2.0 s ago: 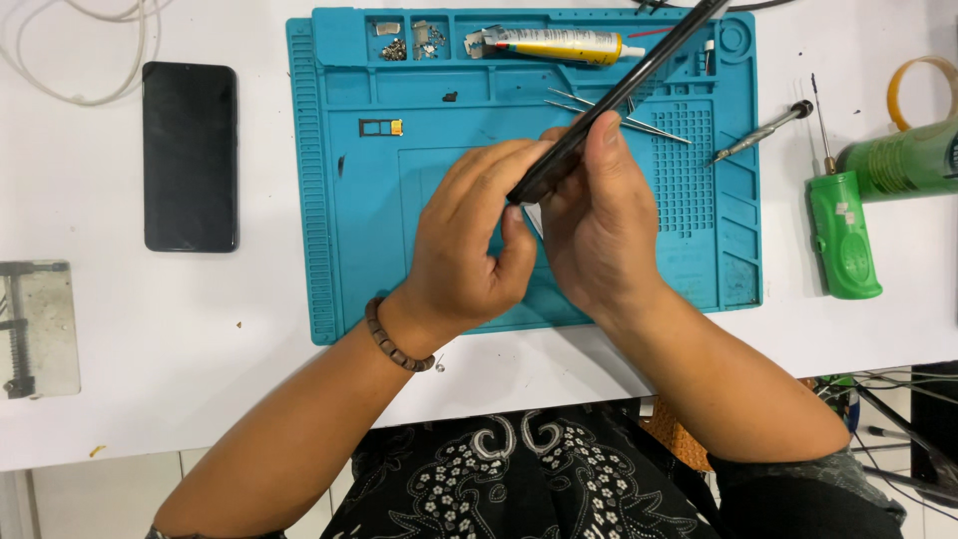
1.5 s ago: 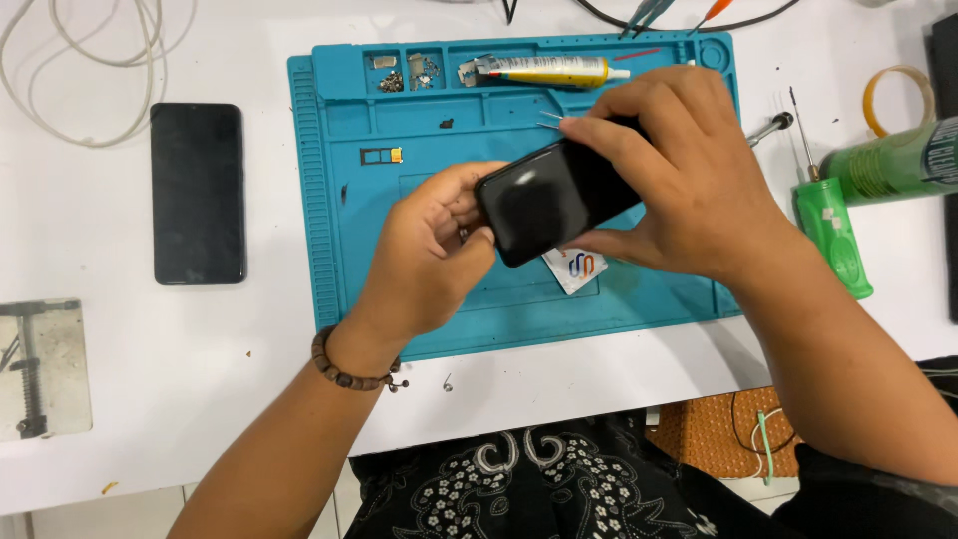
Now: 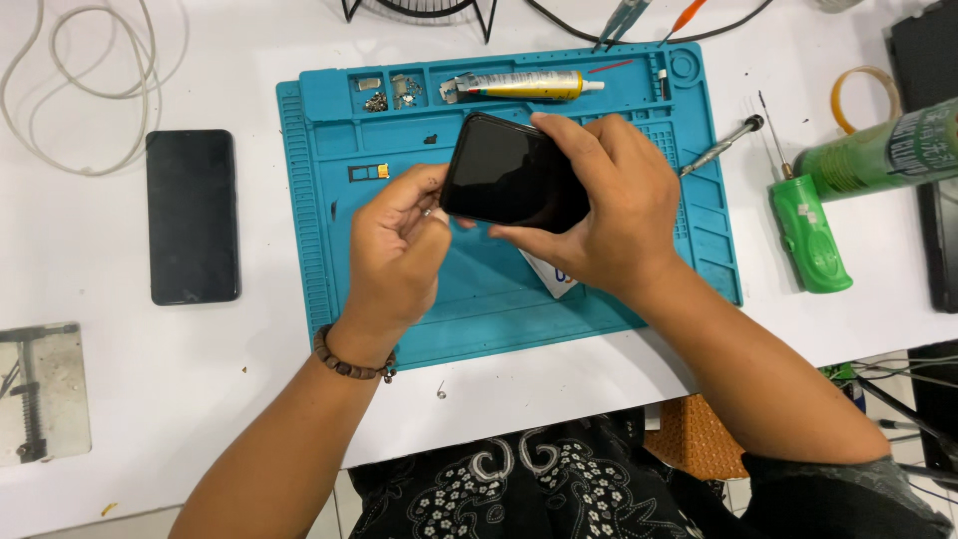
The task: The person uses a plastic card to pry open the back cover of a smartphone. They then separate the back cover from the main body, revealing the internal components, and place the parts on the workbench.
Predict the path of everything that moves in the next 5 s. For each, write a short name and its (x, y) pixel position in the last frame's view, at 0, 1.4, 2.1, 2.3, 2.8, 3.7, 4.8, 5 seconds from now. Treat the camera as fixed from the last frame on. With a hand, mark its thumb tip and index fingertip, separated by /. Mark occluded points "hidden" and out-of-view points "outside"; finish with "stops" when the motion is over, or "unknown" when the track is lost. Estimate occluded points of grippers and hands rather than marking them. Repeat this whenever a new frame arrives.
smartphone main body: (524, 177) (538, 203) (563, 201) (585, 187) (581, 190) (521, 168) (535, 209) (537, 205)
left hand: (442, 212)/(476, 175) (508, 256)/(529, 248) (531, 294)/(540, 260) (528, 300)/(538, 252) (491, 288)/(510, 207) (437, 239)/(450, 166) (444, 235)/(453, 201) (449, 261)/(467, 203)
right hand: (483, 225)/(541, 118) (545, 236)/(578, 167) (559, 256)/(600, 168) (610, 257)/(619, 167) (635, 242)/(599, 199) (624, 234)/(733, 86) (609, 263)/(639, 165) (603, 260)/(629, 160)

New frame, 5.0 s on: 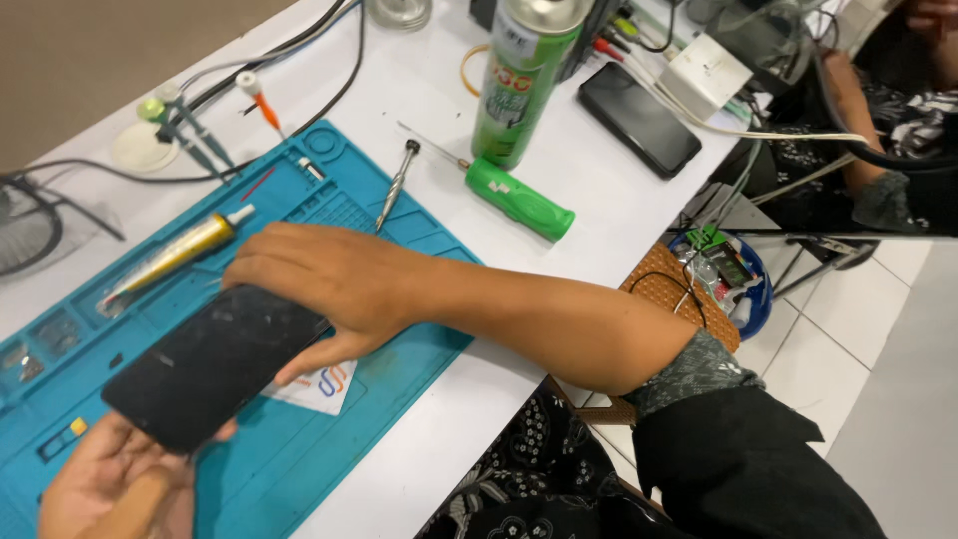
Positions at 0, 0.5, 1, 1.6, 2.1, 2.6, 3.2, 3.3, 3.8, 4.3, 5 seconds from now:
smartphone main body: (214, 364) (169, 375) (152, 361) (150, 388) (162, 403) (168, 426) (162, 433) (164, 432) (173, 436) (205, 394) (255, 309)
black phone back cover: hidden hidden (69, 490) (52, 532) outside outside outside outside outside outside (4, 513)
left hand: (188, 465)/(181, 393) (107, 453)/(77, 399) (77, 438)/(82, 395) (71, 450)/(23, 430) (116, 463)/(38, 418) (157, 483)/(66, 433) (165, 500)/(55, 443) (178, 496)/(62, 443) (190, 501)/(72, 444) (117, 473)/(21, 420) outside
right hand: (276, 385)/(226, 288) (229, 400)/(197, 309) (192, 351)/(233, 385) (193, 372)/(197, 411) (214, 364)/(164, 330) (192, 382)/(180, 373) (186, 403)/(179, 392) (180, 403)/(180, 386) (191, 398)/(192, 382) (221, 368)/(202, 324) (246, 272)/(241, 229)

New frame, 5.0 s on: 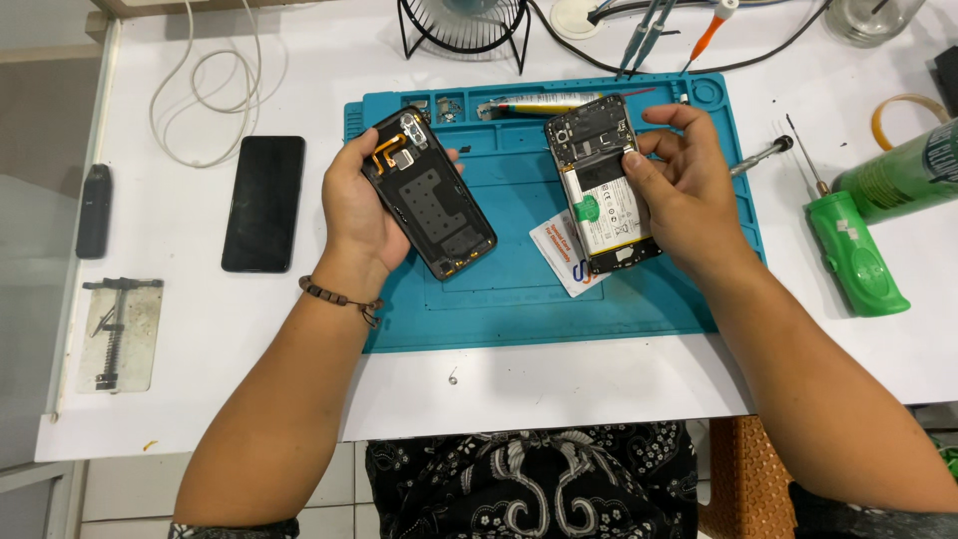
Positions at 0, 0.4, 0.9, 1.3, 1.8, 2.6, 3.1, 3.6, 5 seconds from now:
smartphone main body: (603, 184) (604, 187) (605, 187) (602, 192) (598, 191) (602, 175) (468, 168) (453, 153) (532, 219)
black phone back cover: (428, 193) (382, 143) (389, 151) (390, 159) (390, 156) (390, 144) stops
white plastic card with logo: (567, 253) (567, 253) (567, 253) (567, 253) (567, 253) (567, 253) (567, 253) (592, 233) hidden
left hand: (374, 134)/(424, 134) (303, 127)/(298, 97) (320, 100)/(322, 100) (345, 115)/(344, 131) (323, 102)/(334, 132) (371, 113)/(335, 84) (422, 148)/(417, 139) (401, 152)/(393, 106) (491, 206)/(486, 168)
right hand: (630, 152)/(648, 120) (631, 153)/(643, 123) (630, 156)/(621, 139) (622, 162)/(613, 142) (621, 159)/(612, 147) (637, 145)/(633, 139) (559, 292)/(576, 185) (592, 235)/(599, 228) (768, 122)/(734, 109)

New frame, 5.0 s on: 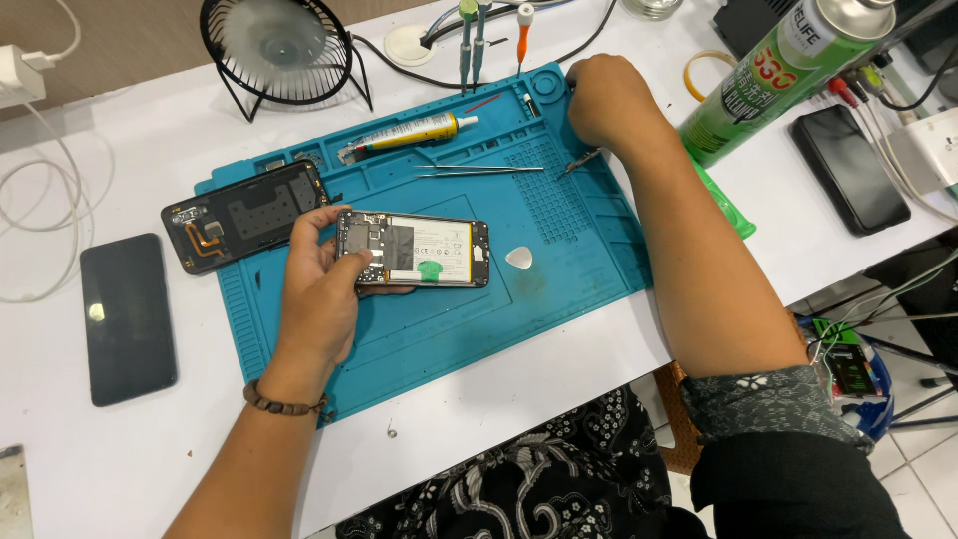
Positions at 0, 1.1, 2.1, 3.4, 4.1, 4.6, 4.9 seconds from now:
smartphone main body: (413, 250) (413, 268) (403, 288) (407, 287) (413, 285) (404, 306) (389, 313)
silver precision screwdriver: (585, 157) (580, 154) (358, 235) (369, 262) (373, 261) hidden hidden
left hand: (368, 250)/(352, 214) (407, 311)/(365, 248) (383, 334)/(340, 257) (330, 261)/(350, 247) (337, 267)/(356, 250) (357, 266)/(357, 262) (355, 269)/(338, 275)
right hand: (597, 104)/(569, 98) (637, 135)/(627, 137) (375, 223)/(376, 185) (358, 266)/(372, 234) (366, 269)/(376, 241) (370, 262)/(392, 250) (398, 284)/(377, 241)

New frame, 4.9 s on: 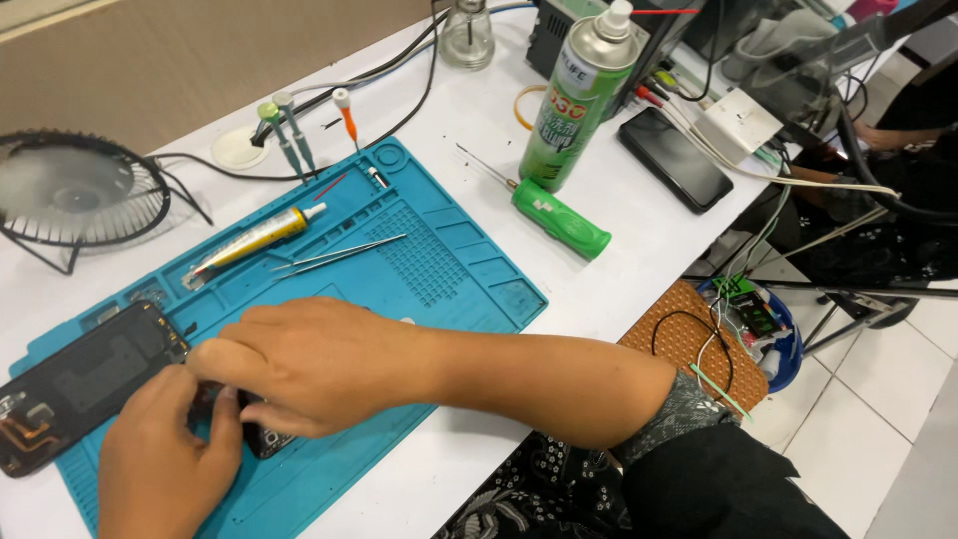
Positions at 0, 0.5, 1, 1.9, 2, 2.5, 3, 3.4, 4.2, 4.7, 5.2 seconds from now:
smartphone main body: (277, 433) (288, 412) (239, 432) (217, 447) (217, 447) (217, 447) (217, 447) (217, 447) (217, 447) (254, 411) (269, 402)
silver precision screwdriver: hidden hidden (238, 388) (249, 368) (254, 367) (221, 366) (213, 367) (193, 387) (190, 375) (188, 368) (182, 369)
left hand: (228, 397)/(211, 409) (225, 393)/(221, 384) (205, 399)/(212, 395) (164, 398)/(172, 418) (170, 401)/(180, 424) (176, 415)/(186, 412) (132, 419)/(149, 411) (125, 417)/(143, 413) (154, 405)/(167, 393) (184, 394)/(197, 376) (167, 398)/(188, 381)
right hand: (259, 410)/(217, 375) (209, 406)/(230, 360) (268, 386)/(204, 378) (233, 360)/(238, 336) (237, 362)/(241, 340) (216, 358)/(220, 335) (204, 362)/(210, 344) (177, 385)/(168, 377) (195, 398)/(171, 366) (169, 383)/(176, 355) (163, 380)/(179, 359)

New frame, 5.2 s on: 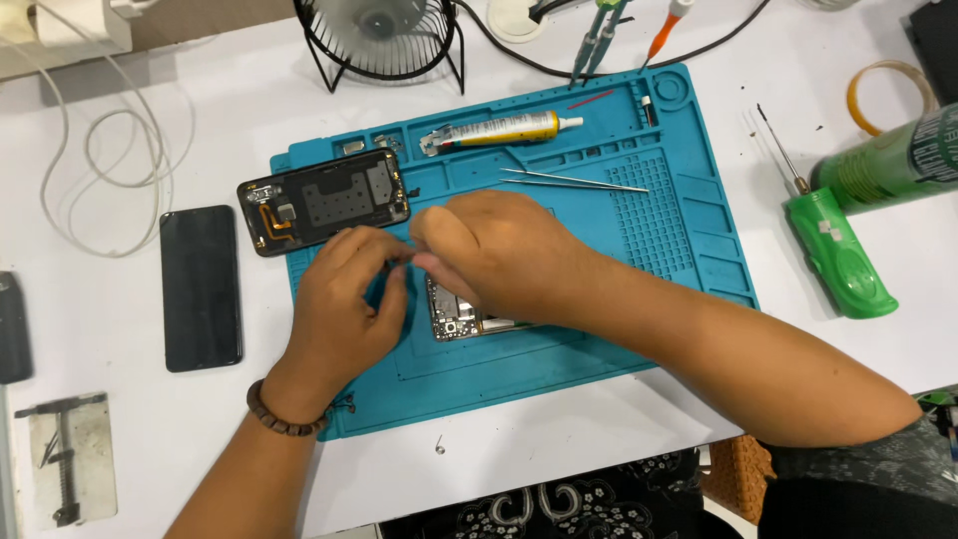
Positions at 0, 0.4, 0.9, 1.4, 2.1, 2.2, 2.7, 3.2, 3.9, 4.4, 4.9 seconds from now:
smartphone main body: (479, 311) (476, 310) (485, 300) (500, 295) (500, 295) (506, 292) (507, 290) (512, 283) (501, 286) (491, 294) (468, 311)
silver precision screwdriver: (431, 251) (428, 250) (424, 250) (437, 241) (608, 210) (614, 207) (602, 215) (535, 247) (474, 245) hidden hidden
left hand: (397, 263)/(418, 256) (413, 277)/(425, 268) (411, 284)/(411, 273) (413, 274)/(408, 279) (451, 297)/(440, 243) (478, 350)/(473, 251) (480, 334)/(474, 257) (476, 347)/(456, 251) (464, 337)/(444, 241) (463, 338)/(447, 242) (457, 334)/(437, 255)
right hand: (414, 254)/(435, 242) (420, 252)/(427, 236) (442, 268)/(419, 238) (424, 247)/(445, 219) (602, 199)/(629, 177) (604, 197)/(634, 173) (593, 209)/(619, 188) (524, 242)/(556, 224) (452, 260)/(468, 236) (419, 269)/(457, 242) (452, 282)/(455, 275)

